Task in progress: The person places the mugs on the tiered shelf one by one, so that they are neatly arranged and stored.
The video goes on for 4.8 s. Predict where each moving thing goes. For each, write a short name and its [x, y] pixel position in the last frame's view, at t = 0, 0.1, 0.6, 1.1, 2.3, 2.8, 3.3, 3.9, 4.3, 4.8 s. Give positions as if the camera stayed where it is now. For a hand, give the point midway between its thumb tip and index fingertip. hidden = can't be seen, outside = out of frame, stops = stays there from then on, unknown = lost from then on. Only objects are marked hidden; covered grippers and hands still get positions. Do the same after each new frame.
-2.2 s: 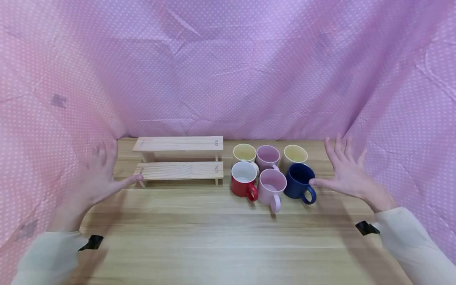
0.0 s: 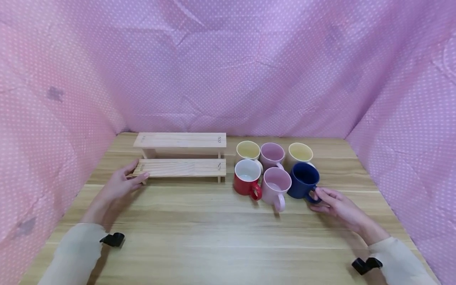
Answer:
dark blue mug: [304, 180] [304, 179] [303, 180] [304, 180] [306, 154] [270, 142] [220, 137] [174, 129] [163, 126] [152, 125]
right hand: [314, 196] [315, 197] [317, 198] [317, 191] [328, 169] [290, 152] [236, 144] [185, 133] [168, 129] [156, 130]

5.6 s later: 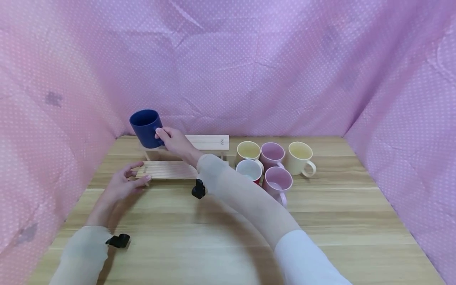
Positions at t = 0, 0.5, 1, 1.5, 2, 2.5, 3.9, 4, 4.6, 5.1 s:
right hand: [151, 133] [151, 133] [152, 130] [170, 136] [237, 156] [305, 189] [287, 208] [288, 208] [291, 206] [290, 203]

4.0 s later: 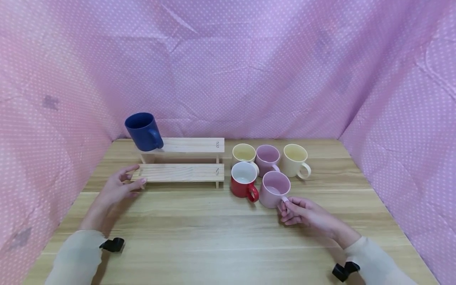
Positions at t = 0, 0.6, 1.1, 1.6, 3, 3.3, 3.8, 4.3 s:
light pink mug: [275, 190] [275, 188] [274, 187] [273, 188] [273, 187] [272, 187] [274, 165] [241, 137]
right hand: [283, 210] [285, 208] [285, 205] [284, 204] [284, 205] [284, 205] [290, 183] [256, 152]

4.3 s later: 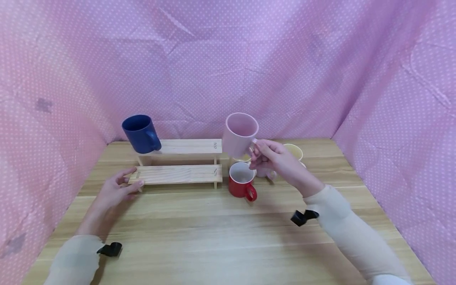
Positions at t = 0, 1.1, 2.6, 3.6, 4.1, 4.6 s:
light pink mug: [240, 135] [176, 126] [172, 133] stops
right hand: [254, 150] [183, 133] [177, 139] [183, 139] [198, 143] [227, 151]

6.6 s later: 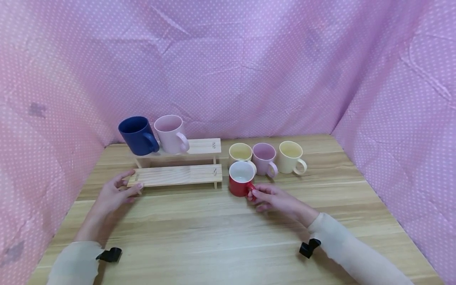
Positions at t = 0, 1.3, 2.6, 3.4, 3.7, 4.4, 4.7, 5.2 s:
red mug with white interior: [241, 179] [240, 179] [240, 179] [230, 154] [220, 145] [207, 134] [203, 133] [202, 132]
right hand: [249, 196] [248, 196] [248, 195] [243, 168] [231, 156] [215, 143] [211, 142] [210, 141]

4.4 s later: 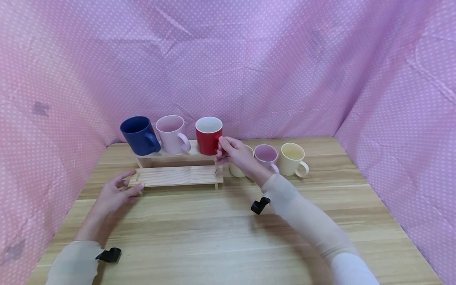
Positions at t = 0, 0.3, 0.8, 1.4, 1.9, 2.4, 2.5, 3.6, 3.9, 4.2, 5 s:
right hand: [216, 145] [213, 143] [212, 142] [211, 142] [209, 142] [234, 138] [247, 137] [306, 160] [303, 164] [299, 164] [299, 165]

